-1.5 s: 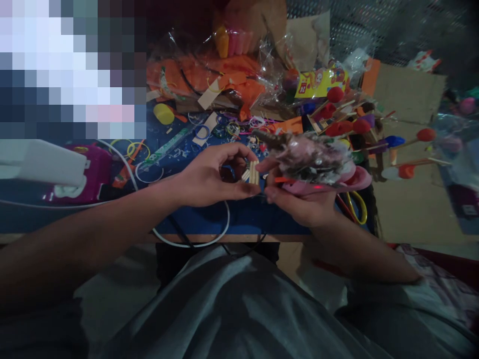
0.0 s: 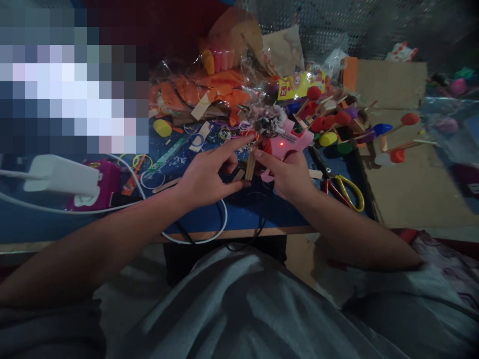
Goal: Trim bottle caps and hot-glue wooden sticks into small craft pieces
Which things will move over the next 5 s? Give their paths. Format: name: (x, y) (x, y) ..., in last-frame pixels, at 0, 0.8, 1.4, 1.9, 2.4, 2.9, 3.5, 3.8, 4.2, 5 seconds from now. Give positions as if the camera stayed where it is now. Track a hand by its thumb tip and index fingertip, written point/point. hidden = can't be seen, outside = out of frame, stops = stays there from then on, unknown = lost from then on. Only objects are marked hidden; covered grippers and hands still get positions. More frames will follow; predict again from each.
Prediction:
pink hot glue gun: (281, 138) (296, 129) (283, 137) (279, 140) (271, 144) (275, 142) (280, 143) (282, 148) (281, 151) (304, 136)
small panel of glued wooden sticks: (251, 164) (265, 157) (258, 168) (257, 171) stops
small panel of glued wooden sticks: (239, 176) (236, 177) (236, 156) (238, 163) (241, 163) (243, 166) (243, 175) (246, 173) (248, 173) (245, 163)
left hand: (246, 182)/(252, 138) (231, 180)/(231, 177) (241, 168)/(231, 157) (252, 163)/(238, 160) (247, 167)/(240, 164) (247, 173)/(240, 169) (263, 179)/(249, 171) (264, 172)/(246, 168) (264, 169)/(249, 166) (259, 159)/(247, 154)
right hand: (251, 148)/(254, 149) (262, 136)/(269, 136) (249, 152)/(258, 147) (247, 157)/(255, 152) (246, 159)/(250, 154) (239, 160)/(251, 158) (242, 158)/(253, 159) (246, 157)/(251, 158) (247, 158)/(248, 156) (266, 144)/(266, 150)

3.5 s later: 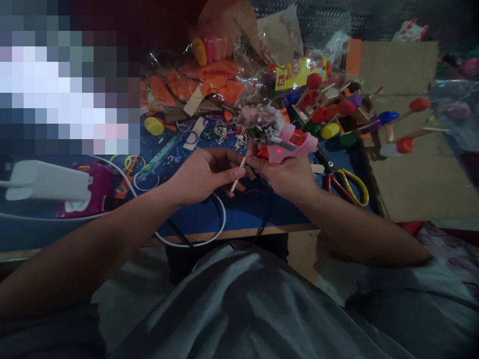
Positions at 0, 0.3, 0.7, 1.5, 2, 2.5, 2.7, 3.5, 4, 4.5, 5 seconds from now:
pink hot glue gun: (277, 138) (280, 143) (279, 147) (303, 130) (299, 137) (297, 135) (300, 128) (278, 130) (259, 143) (260, 141) (288, 128)
small panel of glued wooden sticks: (249, 173) (249, 173) (249, 173) (249, 173) (249, 173) (249, 173) (249, 173) (249, 173) (241, 164) (242, 163) (248, 157)
small panel of glued wooden sticks: (238, 175) (241, 173) (243, 172) (238, 162) (241, 167) (243, 172) (236, 161) (223, 146) (191, 126) (165, 113) (195, 122)
left hand: (260, 178)/(245, 169) (260, 171)/(242, 166) (260, 168)/(245, 164) (254, 158)/(242, 151) (257, 167)/(245, 163) (259, 172)/(247, 171) (251, 160)/(239, 156) (236, 141)/(224, 139) (193, 107)/(199, 126) (171, 102)/(169, 111) (202, 116)/(196, 126)
right hand: (237, 156)/(250, 156) (242, 154)/(247, 155) (243, 156)/(244, 153) (262, 140)/(263, 146) (247, 155)/(256, 150) (253, 150)/(261, 152) (261, 139)/(267, 148) (248, 146)/(257, 144) (240, 168)/(245, 149) (248, 162)/(249, 152) (246, 153)/(257, 140)

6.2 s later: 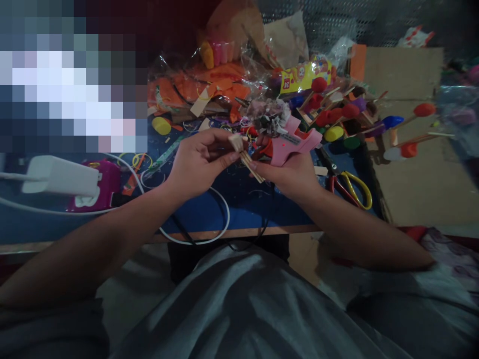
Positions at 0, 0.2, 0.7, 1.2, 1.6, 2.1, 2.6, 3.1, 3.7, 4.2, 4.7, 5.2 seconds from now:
pink hot glue gun: (283, 137) (286, 137) (288, 135) (290, 134) (291, 136) (289, 136) (288, 137) (298, 133) (302, 132) (305, 128) stops
small panel of glued wooden sticks: (252, 168) (255, 170) (257, 170) (259, 170) (260, 173) (258, 172) (256, 170) (251, 177) (251, 177) (249, 169) (244, 172) (238, 169)
small panel of glued wooden sticks: (237, 144) (254, 156) (251, 148) (249, 151) (251, 155) (250, 147) (253, 144) (260, 153) (264, 147) (268, 144) stops
left hand: (251, 157)/(242, 146) (251, 158)/(242, 149) (252, 167)/(235, 156) (250, 171)/(234, 158) (251, 172)/(234, 159) (249, 164)/(244, 146) (248, 161)/(241, 144) (252, 167)/(240, 151) (252, 162)/(237, 146) (251, 156)/(235, 149) (250, 155)/(242, 148) (252, 156)/(242, 146)
right hand: (242, 165)/(256, 146) (241, 164)/(256, 146) (248, 164)/(258, 144) (249, 166)/(259, 144) (253, 170)/(259, 148) (251, 167)/(257, 147) (249, 167)/(255, 147) (250, 159)/(258, 148) (251, 153)/(257, 148) (256, 151)/(263, 144) (256, 149)/(265, 147) (257, 148)/(265, 137)

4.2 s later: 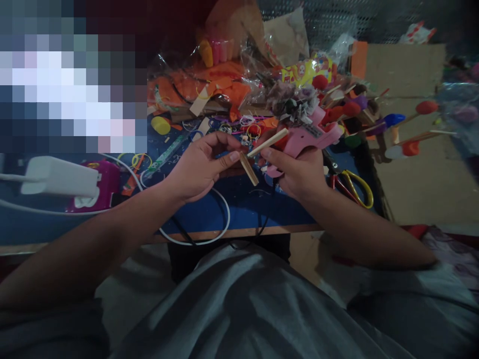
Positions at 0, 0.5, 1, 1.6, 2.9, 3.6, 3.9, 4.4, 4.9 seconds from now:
pink hot glue gun: (305, 127) (304, 127) (307, 124) (306, 122) (284, 130) (276, 134) (278, 131) (295, 125) (303, 123)
small panel of glued wooden sticks: (249, 169) (244, 171) (237, 168) (239, 160) (228, 155) (229, 159) (229, 158) (225, 160) (231, 155)
small panel of glued wooden sticks: (268, 143) (269, 143) (270, 143) (268, 144) (252, 153) (249, 158) (250, 156) (261, 150) (269, 150)
left hand: (251, 155)/(234, 148) (249, 154)/(241, 147) (252, 156)/(242, 145) (251, 160)/(242, 145) (249, 166)/(238, 151) (251, 172)/(240, 155) (250, 169)/(239, 154) (250, 167)/(240, 150) (252, 171)/(242, 150)
right hand: (256, 151)/(263, 143) (255, 149)/(265, 146) (257, 147)/(265, 136) (261, 142)/(273, 133) (253, 145)/(260, 151) (248, 154)/(257, 147) (249, 153)/(259, 144) (250, 149)/(266, 147) (254, 149)/(271, 141)

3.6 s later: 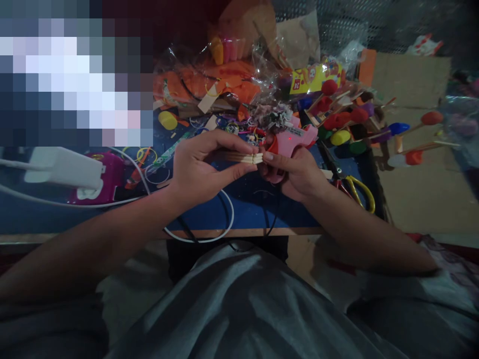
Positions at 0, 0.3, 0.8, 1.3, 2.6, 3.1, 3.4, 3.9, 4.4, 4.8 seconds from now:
pink hot glue gun: (287, 135) (290, 132) (308, 127) (317, 126) (298, 137) (294, 138) (293, 138) (304, 141) (293, 143) (293, 145)
small panel of glued wooden sticks: (239, 158) (240, 156) (234, 159) (240, 154) (241, 163) (240, 161) (240, 157) (231, 137) (226, 128) (226, 129)
small panel of glued wooden sticks: (259, 158) (260, 156) (271, 151) (280, 151) (261, 165) (259, 163) (257, 160) (258, 178) (255, 180) (255, 182)
left hand: (261, 172)/(251, 154) (261, 169)/(249, 153) (259, 167)/(250, 150) (261, 171)/(252, 149) (262, 180)/(260, 158) (258, 173)/(255, 154) (259, 170)/(253, 153) (244, 145)/(228, 120) (237, 144)/(220, 111) (242, 147)/(223, 113)
right hand: (260, 154)/(266, 147) (261, 152)/(268, 145) (262, 149)/(276, 148) (266, 149)/(281, 142) (261, 162)/(264, 155) (259, 159)/(264, 154) (257, 158)/(264, 152) (258, 181)/(278, 156) (254, 178)/(269, 162) (252, 180)/(270, 164)

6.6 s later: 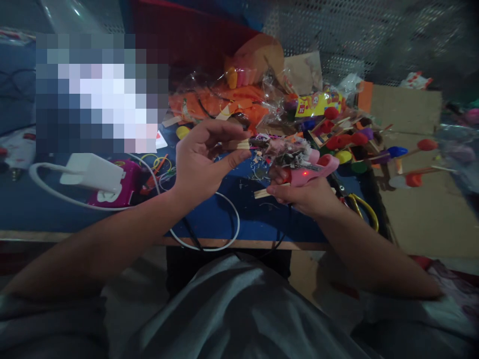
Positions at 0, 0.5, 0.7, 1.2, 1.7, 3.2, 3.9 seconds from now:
pink hot glue gun: (299, 163) (300, 163) (301, 163) (299, 164) (299, 163) (299, 164) (311, 157)

